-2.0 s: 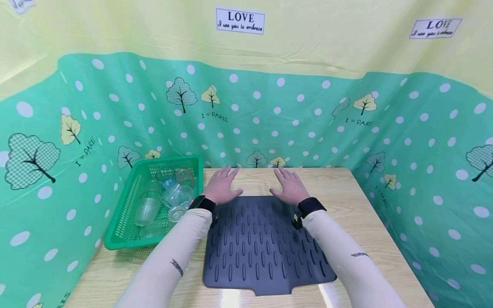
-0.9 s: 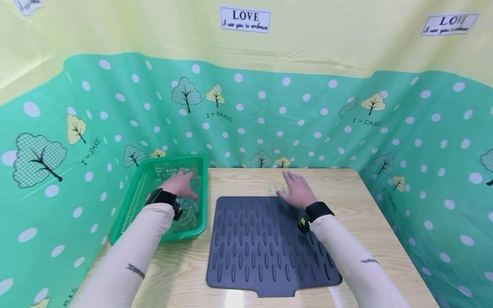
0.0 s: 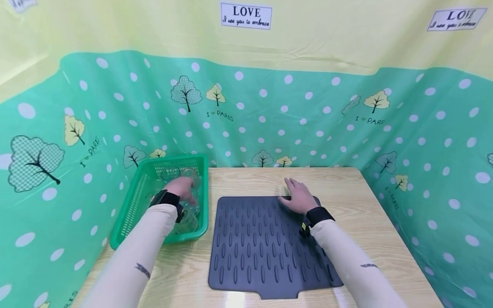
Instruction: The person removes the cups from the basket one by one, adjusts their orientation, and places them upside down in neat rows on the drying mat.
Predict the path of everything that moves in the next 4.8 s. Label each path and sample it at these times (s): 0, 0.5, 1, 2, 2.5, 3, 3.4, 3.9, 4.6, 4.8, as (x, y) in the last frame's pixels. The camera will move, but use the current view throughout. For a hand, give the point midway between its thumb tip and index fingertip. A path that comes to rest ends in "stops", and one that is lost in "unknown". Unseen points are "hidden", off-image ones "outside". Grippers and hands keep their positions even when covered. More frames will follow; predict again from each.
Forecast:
clear faceted glass tumbler: hidden (188, 203) (187, 203) (211, 169) (236, 185) (238, 195) (239, 198) (237, 198) (241, 198) (242, 200)
left hand: (191, 196) (191, 197) (191, 197) (205, 169) (229, 188) (231, 197) (231, 201) (229, 199) (217, 186) (216, 186)
right hand: (280, 188) (277, 188) (274, 187) (267, 179) (256, 176) (251, 183) (247, 187) (247, 190) (246, 192) (245, 195)

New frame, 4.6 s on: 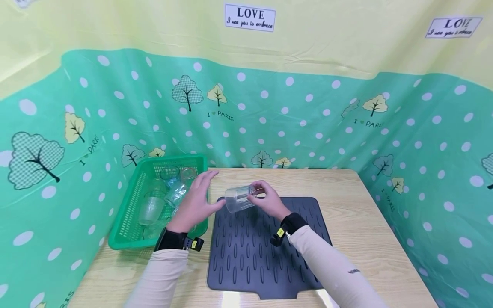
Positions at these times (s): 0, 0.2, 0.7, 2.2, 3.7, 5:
left hand: (217, 186) (216, 186) (216, 188) (214, 184) (186, 219) (185, 219)
right hand: (246, 192) (245, 195) (239, 196) (226, 197) stops

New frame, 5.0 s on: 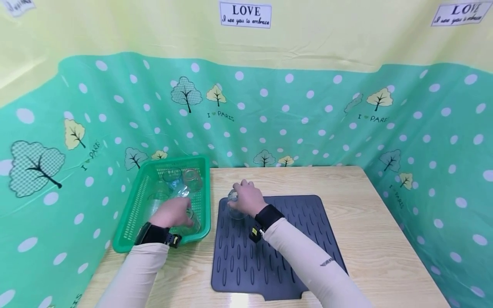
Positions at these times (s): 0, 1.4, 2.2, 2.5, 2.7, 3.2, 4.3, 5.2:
small clear glass: (190, 216) (199, 185) (221, 191) (227, 194) (230, 197) (240, 195) (268, 203) (268, 203)
left hand: (187, 220) (197, 185) (220, 192) (226, 195) (229, 197) (222, 191) (214, 193) (212, 193)
right hand: (227, 197) (243, 183) (228, 192) (227, 196) (229, 198) (238, 196) (266, 203) (267, 204)

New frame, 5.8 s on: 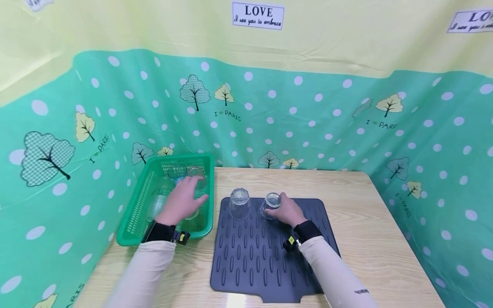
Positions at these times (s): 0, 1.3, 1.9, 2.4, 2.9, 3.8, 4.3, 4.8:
amber tinted glass: (191, 217) (196, 215) (196, 217) (196, 217) (197, 217) (193, 190) (214, 180) (239, 191)
left hand: (200, 188) (194, 212) (192, 214) (192, 215) (192, 214) (189, 194) (209, 180) (233, 191)
right hand: (271, 204) (271, 203) (272, 203) (270, 205) (270, 205) (289, 193) (277, 187) (250, 198)

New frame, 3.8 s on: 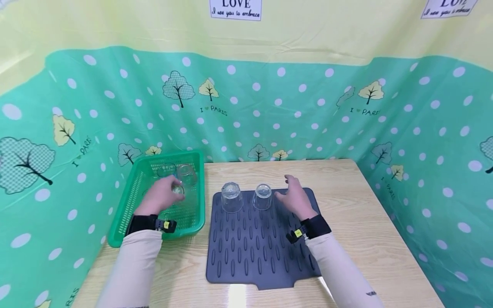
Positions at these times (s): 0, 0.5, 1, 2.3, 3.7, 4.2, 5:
amber tinted glass: (182, 187) (201, 176) (226, 186) (292, 187) (291, 194) stops
left hand: (179, 192) (197, 176) (221, 186) (205, 200) (199, 193) (138, 184) (148, 205)
right hand: (278, 185) (266, 179) (239, 192) (291, 188) (292, 194) stops

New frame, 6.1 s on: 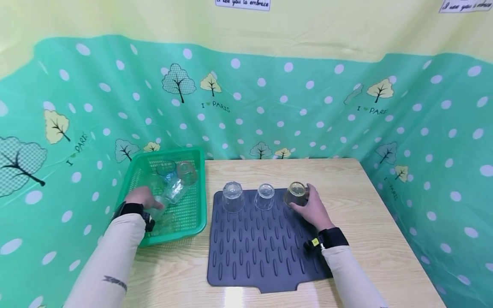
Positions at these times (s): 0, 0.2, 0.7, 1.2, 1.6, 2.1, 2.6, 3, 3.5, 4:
frosted pale green cup: (156, 208) (156, 208) (154, 179) (203, 202) (207, 206) (220, 215) (232, 222) stops
left hand: (150, 208) (151, 205) (151, 175) (193, 203) (198, 207) (209, 216) (196, 198) (196, 200) (193, 201) (162, 189)
right hand: (298, 195) (308, 192) (304, 182) (255, 198) (245, 200) (230, 210) (228, 220) stops

